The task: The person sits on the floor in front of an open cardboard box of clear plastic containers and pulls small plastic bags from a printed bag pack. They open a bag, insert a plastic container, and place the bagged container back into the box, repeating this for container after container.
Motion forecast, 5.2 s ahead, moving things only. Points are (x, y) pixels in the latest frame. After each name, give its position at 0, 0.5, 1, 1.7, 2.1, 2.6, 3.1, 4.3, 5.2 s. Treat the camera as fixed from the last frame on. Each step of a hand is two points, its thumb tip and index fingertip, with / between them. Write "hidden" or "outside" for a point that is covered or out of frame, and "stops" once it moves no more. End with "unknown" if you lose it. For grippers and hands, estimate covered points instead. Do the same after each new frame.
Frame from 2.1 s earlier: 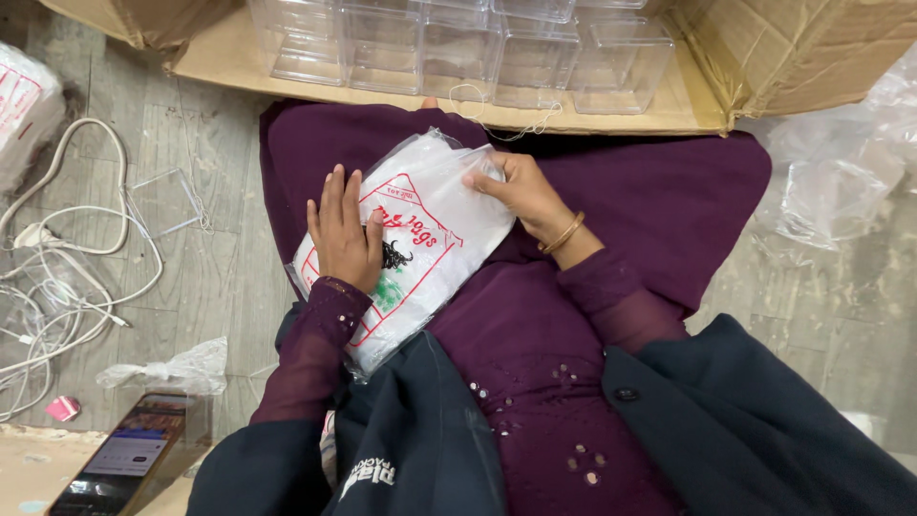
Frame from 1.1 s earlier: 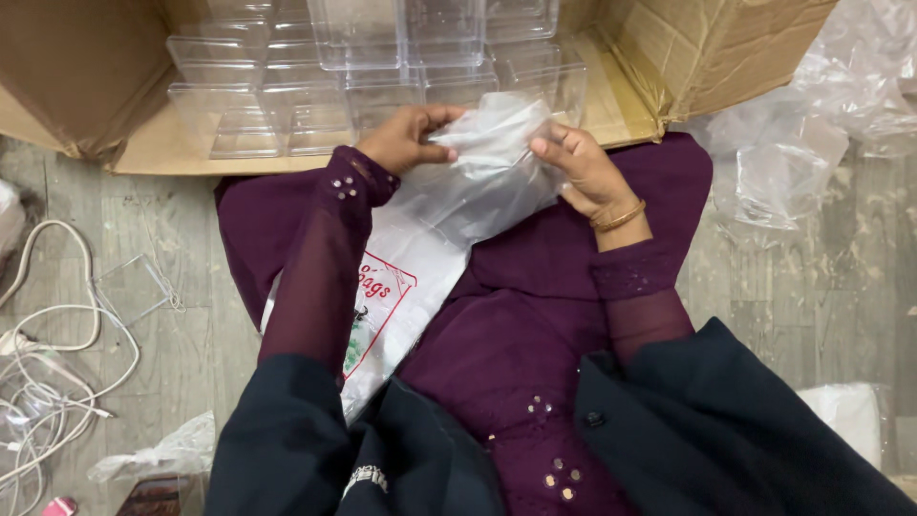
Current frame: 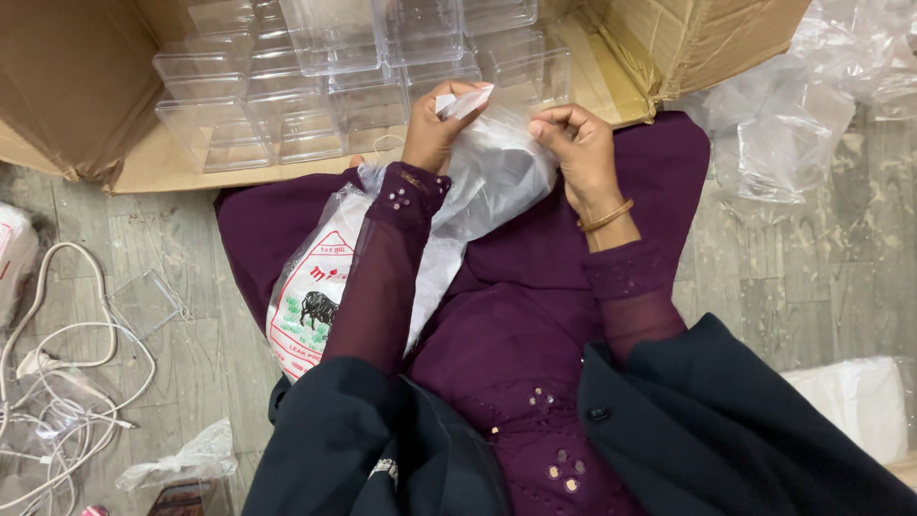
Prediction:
bunch of clear plastic bags: (487, 172) (489, 179) (482, 194) (413, 159) (417, 170) (520, 203) (522, 195) (499, 200) (474, 200)
clear plastic bag: hidden (510, 143) (512, 154) (545, 150) (551, 182) (647, 169) (832, 112) hidden hidden
clear plastic container: hidden hidden hidden (552, 101) (548, 150) (658, 160) (840, 113) hidden hidden
clear plastic bag: hidden hidden hidden hidden hidden hidden hidden (511, 168) (478, 161)
left hand: (483, 104)/(479, 98) (485, 97)/(505, 108) (471, 81)/(472, 102) (499, 89)/(510, 73) (504, 125)/(501, 127) (555, 126)/(553, 135) (517, 112)/(531, 137) (490, 135)/(496, 155) (421, 120)/(432, 104)
right hand: (532, 127)/(536, 117) (545, 106)/(535, 96) (596, 95)/(585, 121) (608, 80)/(598, 53) (588, 130)/(591, 116) (732, 144)/(696, 129) (784, 85)/(798, 62) (527, 126)/(517, 123) (533, 100)/(524, 83)

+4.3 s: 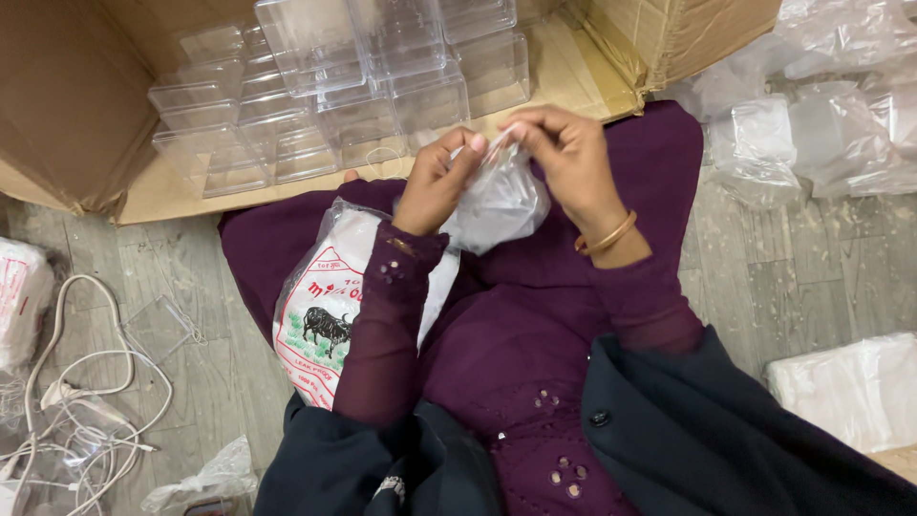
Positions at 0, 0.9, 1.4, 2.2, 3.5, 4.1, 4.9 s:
bunch of clear plastic bags: (494, 204) (472, 204) (459, 251) (511, 208) (457, 193) (428, 116) (482, 201)
clear plastic bag: (502, 172) (470, 166) (504, 218) (783, 113) hidden hidden hidden
clear plastic container: hidden (465, 126) (509, 218) (783, 113) hidden hidden hidden
clear plastic bag: hidden hidden hidden hidden (460, 172) (422, 85) (529, 178)
clear plastic container: hidden hidden hidden hidden hidden (410, 14) (520, 145)
left hand: (481, 139)/(489, 158) (413, 129)/(423, 112) (475, 119)/(471, 135) (478, 112)/(495, 117) (393, 103)/(406, 125) (350, 13)/outside (468, 131)/(469, 130)
right hand: (516, 128)/(507, 126) (523, 101)/(512, 85) (553, 126)/(515, 157) (691, 110)/(706, 79) (467, 103)/(467, 125) outside (562, 120)/(561, 121)

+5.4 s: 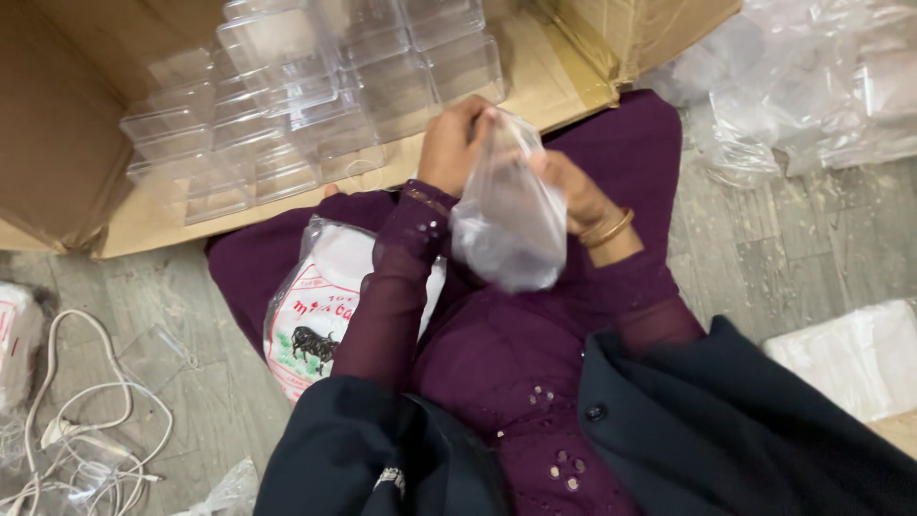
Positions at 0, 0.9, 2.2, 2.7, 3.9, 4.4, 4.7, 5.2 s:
clear plastic bag: (509, 208) (767, 60) hidden hidden hidden hidden hidden hidden
clear plastic container: (509, 229) (767, 53) hidden hidden hidden hidden hidden hidden
clear plastic bag: hidden (511, 182) (355, 122) (409, 135) (733, 139) (742, 11) (739, 22) (739, 22)
clear plastic container: hidden hidden (300, 50) (363, 100) (737, 122) (741, 13) (740, 21) hidden
bagged clear containers: (817, 122) (817, 122) (817, 122) (817, 122) (817, 122) (817, 122) (875, 59) outside
left hand: (489, 114)/(488, 122) (498, 116)/(514, 115) (234, 43)/(233, 37) (282, 93)/(297, 92) (461, 183)/(469, 132) (456, 184)/(466, 134) (455, 186)/(463, 134) (452, 191)/(462, 138)
right hand: (534, 164)/(501, 163) (759, 53)/(795, 33) (335, 2)/outside (391, 80)/(386, 72) (758, 166)/(755, 189) outside (902, 117)/outside (866, 36)/(888, 25)

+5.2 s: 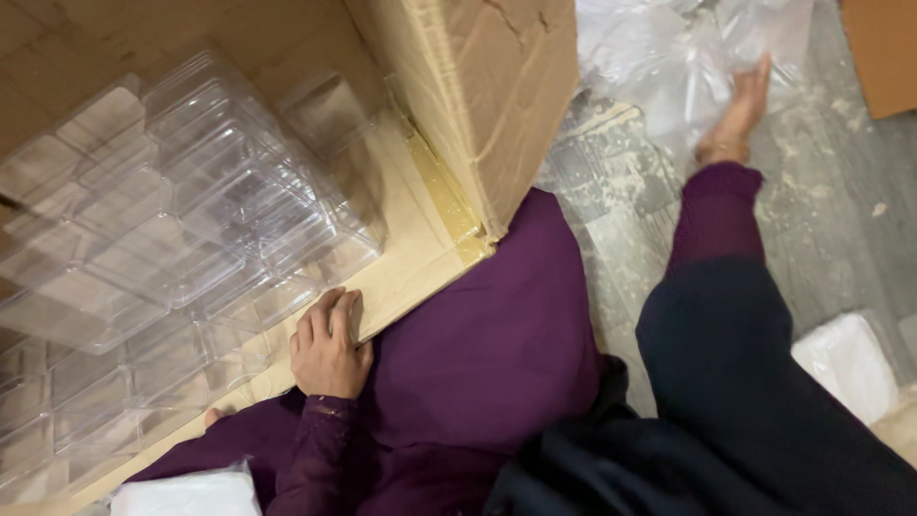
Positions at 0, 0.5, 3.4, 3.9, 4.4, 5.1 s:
printed milk bag pack: (186, 497) (186, 497) hidden hidden (347, 475) outside
bagged clear containers: (724, 64) (638, 28) hidden hidden hidden hidden
right hand: (758, 58)/(781, 32) outside unknown

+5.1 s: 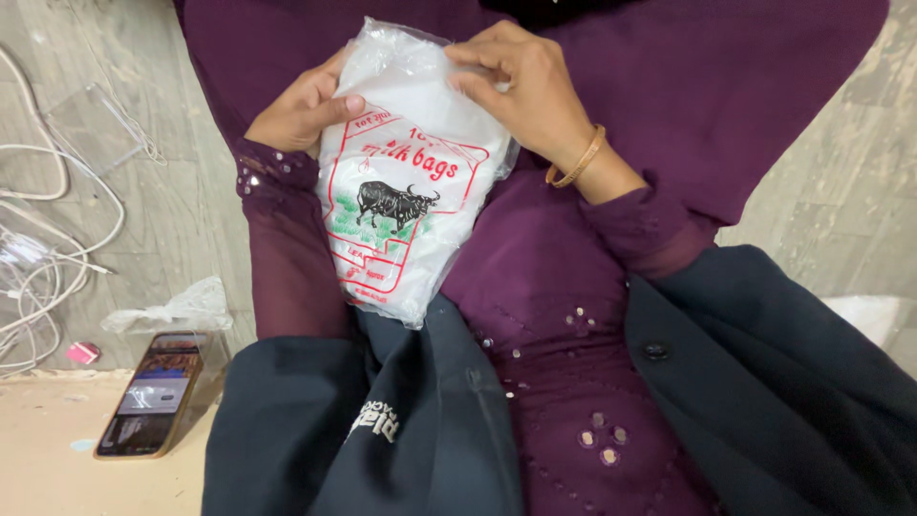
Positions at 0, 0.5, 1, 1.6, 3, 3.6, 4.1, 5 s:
printed milk bag pack: (404, 175) (405, 189) (387, 198) (200, 175) stops
bunch of clear plastic bags: hidden (399, 84) (405, 66) (380, 6) (410, 59) (385, 72) (472, 80) (462, 103)
clear plastic bag: hidden hidden hidden hidden outside outside outside (672, 75)
clear plastic container: hidden hidden hidden hidden hidden outside outside (682, 64)
left hand: (364, 106)/(384, 42) (364, 113)/(385, 48) (335, 136)/(347, 70) (242, 13)/outside outside outside outside outside
right hand: (457, 83)/(451, 51) (445, 107)/(442, 81) (443, 51)/(443, 38) outside outside outside outside (744, 17)/(699, 16)

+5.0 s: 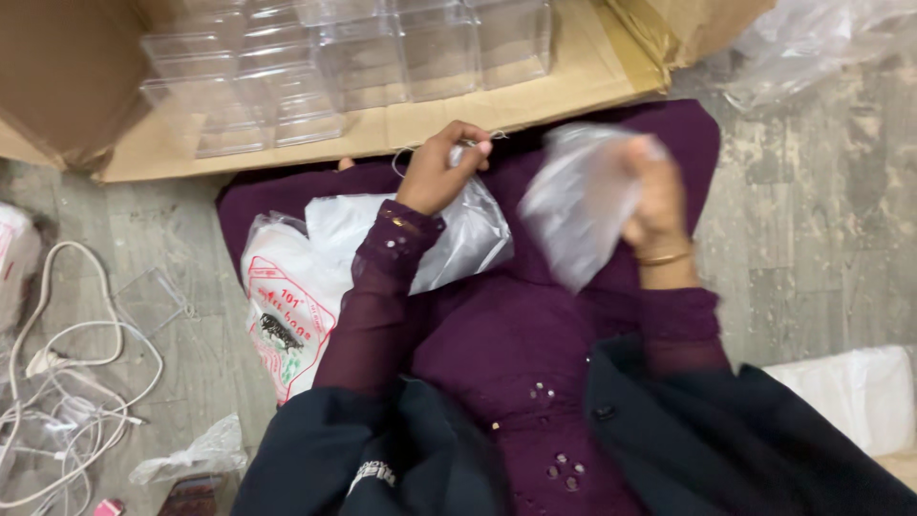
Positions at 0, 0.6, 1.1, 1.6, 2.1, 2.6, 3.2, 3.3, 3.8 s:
bunch of clear plastic bags: (451, 236) (434, 229) (425, 215) (430, 218) (373, 255) (358, 246) (422, 242) (411, 251) (416, 217)
clear plastic bag: (580, 201) (732, 97) (739, 75) (739, 75) (739, 75) (739, 75) (739, 75) (739, 75) hidden
clear plastic container: (585, 193) (735, 93) (741, 71) (741, 71) (741, 71) (741, 71) (741, 71) (741, 71) hidden
clear plastic bag: hidden hidden hidden (436, 181) (394, 177) (358, 163) (448, 186) (449, 184) (762, 90)
clear plastic container: hidden hidden hidden hidden hidden (335, 111) (447, 167) (452, 184) (770, 90)
left hand: (485, 146)/(483, 142) (442, 137)/(434, 130) (403, 117)/(424, 136) (423, 145)/(417, 148) (327, 133)/(331, 149) (285, 101)/(278, 70) (400, 148)/(402, 146) (404, 135)/(408, 137) (409, 129)/(421, 124)
right hand: (635, 152)/(607, 154) (774, 117)/(763, 110) (473, 141)/(466, 120) (449, 143)/(450, 142) (451, 92)/(444, 107) (388, 90)/(357, 53) (480, 125)/(470, 126) (481, 133)/(460, 136) (824, 129)/(805, 100)

